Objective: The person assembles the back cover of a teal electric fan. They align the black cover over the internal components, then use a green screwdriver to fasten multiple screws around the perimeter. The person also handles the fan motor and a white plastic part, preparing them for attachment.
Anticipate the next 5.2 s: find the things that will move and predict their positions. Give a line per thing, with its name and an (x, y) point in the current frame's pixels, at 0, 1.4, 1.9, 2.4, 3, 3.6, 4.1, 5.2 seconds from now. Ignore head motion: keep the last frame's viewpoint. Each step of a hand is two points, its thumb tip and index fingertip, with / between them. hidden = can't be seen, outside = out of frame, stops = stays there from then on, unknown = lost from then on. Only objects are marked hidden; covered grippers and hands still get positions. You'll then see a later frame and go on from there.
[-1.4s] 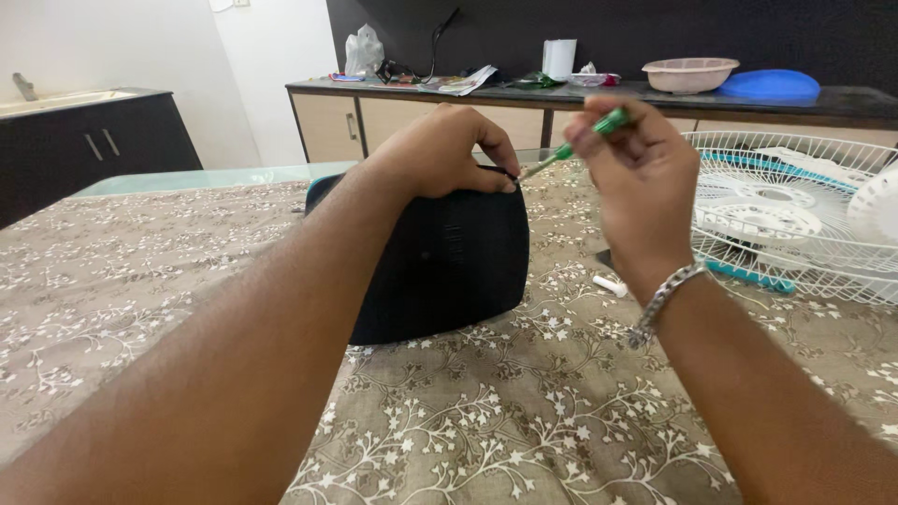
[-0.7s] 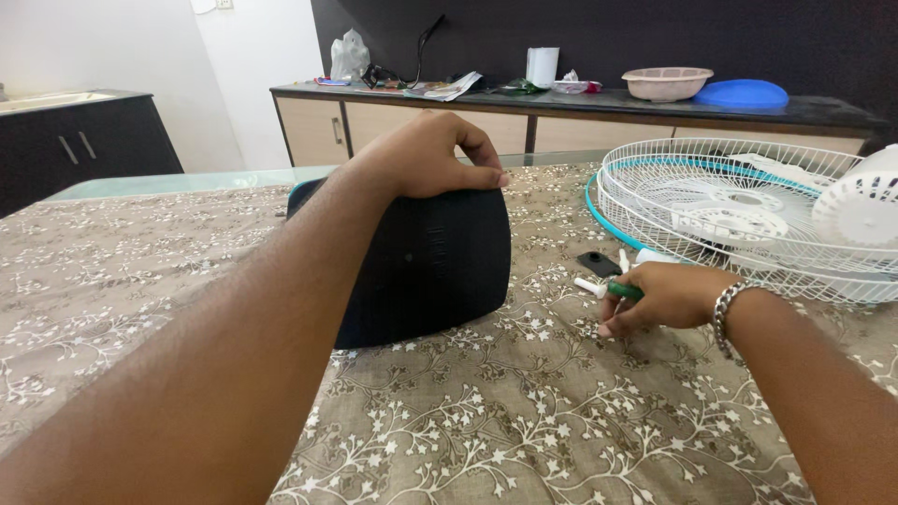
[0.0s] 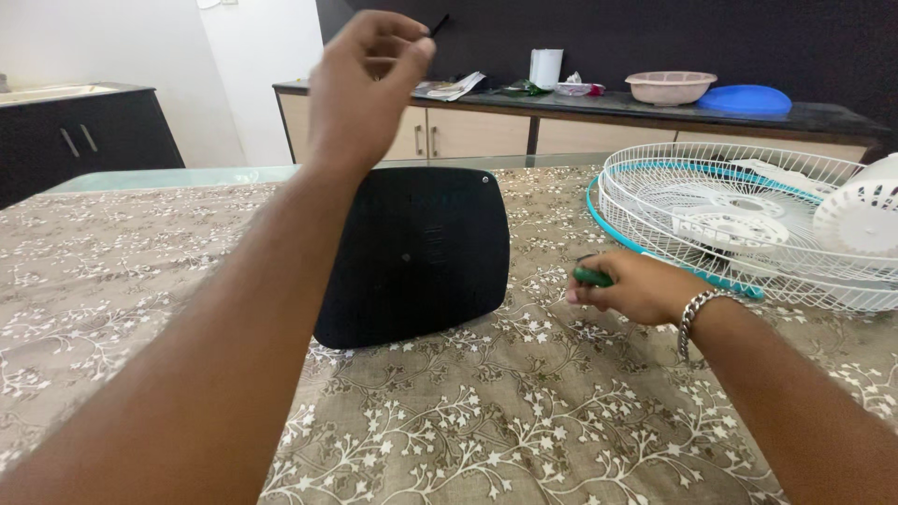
teal fan base with black cover: (407, 257) (413, 197) (373, 207) (391, 206) (393, 202) (398, 201) (394, 200) (364, 206)
green screwdriver: (593, 278) (526, 251) (534, 254) (532, 257) (533, 256) (528, 262) (524, 262) (574, 208)
small silver screw: hidden hidden hidden hidden (487, 259) (489, 256) (490, 254) (469, 236)
left hand: (429, 46)/(419, 40) (444, 259)/(396, 250) (443, 250)/(429, 243) (455, 249)/(453, 248) (455, 249)/(452, 246) (457, 250)/(451, 245) (455, 249)/(448, 244) (437, 237)/(426, 235)
right hand: (568, 298)/(582, 301) (499, 256)/(500, 272) (498, 252)/(497, 255) (496, 256)/(489, 251) (496, 254)/(491, 253) (493, 259)/(494, 253) (487, 270)/(497, 253) (573, 207)/(562, 217)

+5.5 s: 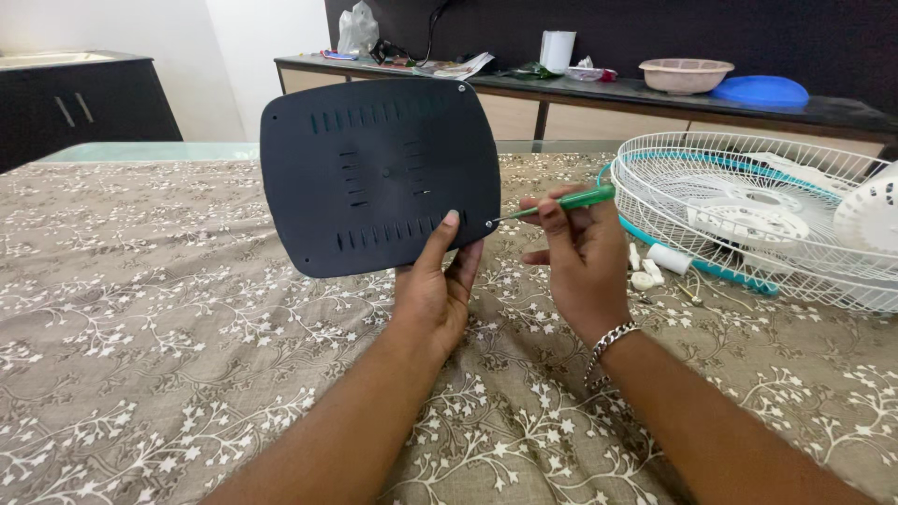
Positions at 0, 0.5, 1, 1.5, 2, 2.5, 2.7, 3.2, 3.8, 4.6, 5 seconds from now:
green screwdriver: (561, 205) (550, 215) (549, 215) (525, 215) (517, 221) (520, 212) (530, 219) (526, 220) stops
right hand: (549, 204)/(550, 198) (523, 221)/(535, 210) (523, 221)/(535, 208) (514, 230)/(533, 170) (513, 232)/(509, 194) (518, 222)/(513, 182) (518, 225)/(517, 185) (529, 227)/(523, 180) (494, 238)/(497, 196) (507, 226)/(512, 198) (506, 229)/(506, 194)

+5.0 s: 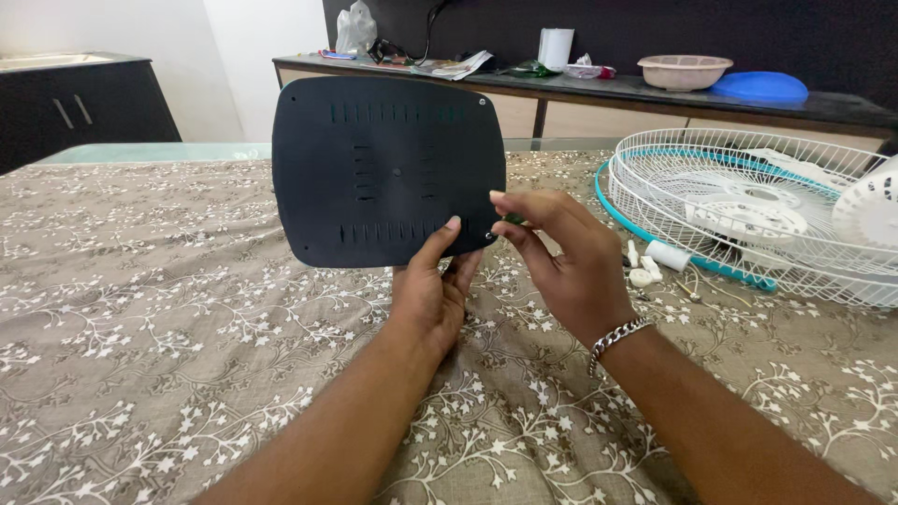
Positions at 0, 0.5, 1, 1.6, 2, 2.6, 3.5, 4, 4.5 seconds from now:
teal fan base with black cover: (394, 171) (395, 172) (393, 174) (384, 176) (384, 178) (386, 177) (398, 182) (403, 178) (438, 190)
green screwdriver: (512, 219) (511, 216) (519, 222) (524, 228) (513, 228) (501, 229) (613, 181) (619, 280) (598, 298)
small silver screw: (490, 236) (489, 236) (487, 238) (483, 236) (483, 236) (481, 239) (489, 244) (487, 249) (484, 284)
left hand: (454, 225)/(436, 219) (454, 226)/(438, 218) (454, 227)/(436, 220) (447, 225)/(441, 223) (449, 224)/(447, 228) (448, 226)/(444, 222) (461, 233)/(433, 228) (404, 217)/(382, 227) (405, 216)/(376, 234)
right hand: (499, 229)/(498, 194) (501, 233)/(499, 192) (513, 236)/(512, 190) (498, 238)/(517, 219) (499, 247)/(501, 186) (504, 244)/(487, 193) (578, 177)/(576, 183) (596, 322)/(603, 314) (590, 326)/(599, 327)

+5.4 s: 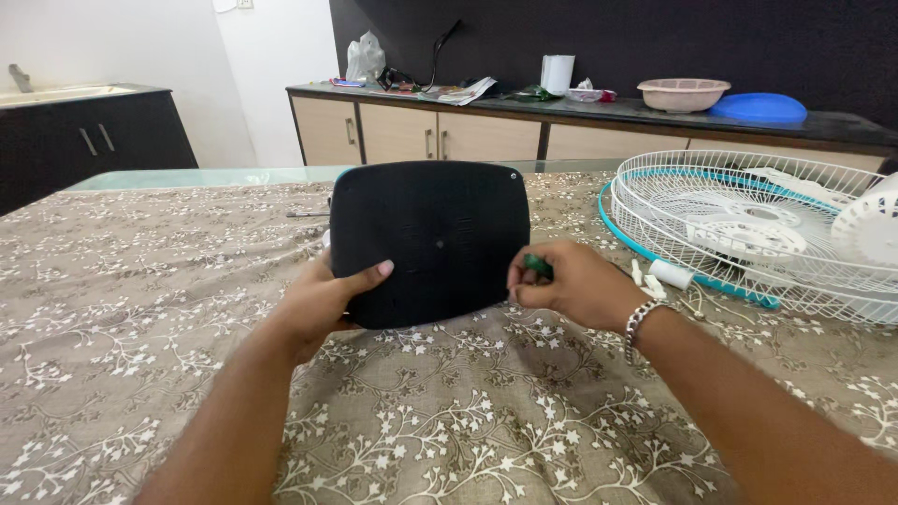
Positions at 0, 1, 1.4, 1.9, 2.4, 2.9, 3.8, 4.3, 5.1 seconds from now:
teal fan base with black cover: (436, 243) (417, 172) (423, 174) (419, 170) (420, 172) (424, 172) stops
green screwdriver: (537, 267) (468, 271) (477, 272) (457, 277) (457, 283) (463, 277) (486, 236) (477, 241) (458, 250)
left hand: (388, 266)/(375, 251) (397, 236)/(394, 232) (399, 237)/(395, 228) (397, 234)/(396, 232) (399, 233)/(399, 230) (400, 233)/(398, 227) (420, 262)/(400, 228) stops
right hand: (519, 298)/(518, 293) (434, 275)/(429, 278) (432, 275)/(439, 278) (423, 280)/(426, 266) (431, 285)/(423, 266) (427, 279)/(439, 277) (486, 237)/(490, 225) (470, 245)/(474, 231) (450, 259)/(438, 215)

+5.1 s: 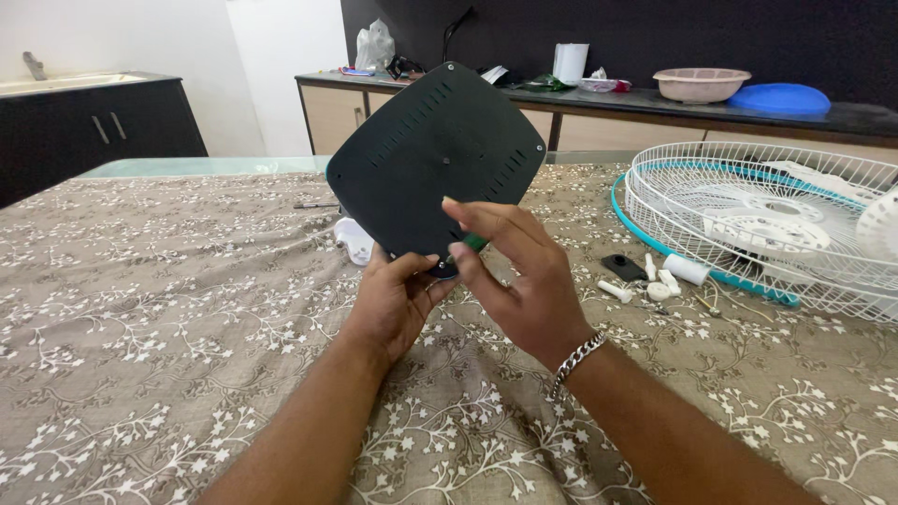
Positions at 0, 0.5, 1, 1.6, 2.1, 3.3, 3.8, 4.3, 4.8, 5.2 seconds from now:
green screwdriver: (471, 244) (462, 244) (444, 252) (451, 253) (452, 260) (440, 260) (465, 249) (464, 249) (460, 253) (457, 257)
small silver screw: (540, 147) (544, 160) (545, 181) (535, 167) (536, 163) (539, 172) stops
small silver screw: (442, 264) (440, 270) (429, 271) (418, 273) hidden (426, 274) stops
left hand: (428, 257)/(415, 221) (415, 243)/(422, 226) (404, 227)/(411, 222) (390, 221)/(399, 218) (397, 220)/(407, 219) stops
right hand: (463, 254)/(452, 208) (457, 256)/(446, 213) (431, 259)/(419, 223) (451, 263)/(447, 216) (436, 277)/(432, 226) (443, 273)/(432, 231) (465, 257)/(465, 214) (468, 257)/(464, 211) (470, 261)/(459, 214) (465, 266)/(453, 222)

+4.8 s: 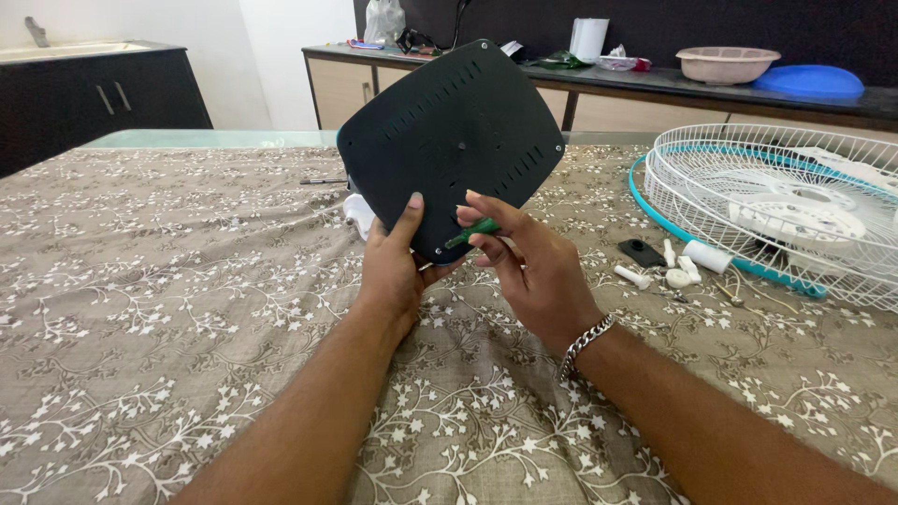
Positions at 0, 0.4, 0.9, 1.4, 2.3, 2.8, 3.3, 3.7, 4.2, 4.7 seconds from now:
teal fan base with black cover: (456, 146) (456, 146) (456, 147) (458, 149) (459, 153) (460, 155) (465, 162) (487, 188) (480, 206) (478, 207)
green screwdriver: (473, 231) (470, 235) (468, 235) (465, 240) (463, 243) (467, 241) (467, 254) (543, 196) (684, 295) (646, 274)
small silver screw: (558, 147) (558, 148) (557, 148) (559, 152) (559, 157) (559, 159) (560, 173) (560, 208) (559, 251) (558, 252)
small silver screw: (438, 251) (438, 251) (436, 252) (436, 253) (437, 254) (438, 256) (440, 260) (442, 275) (411, 281) (410, 281)
left hand: (412, 197)/(418, 199) (414, 197)/(418, 198) (413, 198)/(417, 199) (413, 198)/(417, 201) (417, 200)/(419, 202) (416, 202)/(418, 205) (423, 207)/(421, 208) (441, 217)/(425, 202) (414, 225)/(423, 210) (395, 192)/(363, 172)
right hand: (483, 240)/(473, 190) (477, 245)/(467, 199) (479, 246)/(467, 199) (475, 250)/(451, 207) (462, 253)/(455, 196) (470, 257)/(460, 194) (452, 268)/(464, 237) (525, 199)/(514, 214) (653, 337)/(663, 324) (619, 289)/(617, 287)

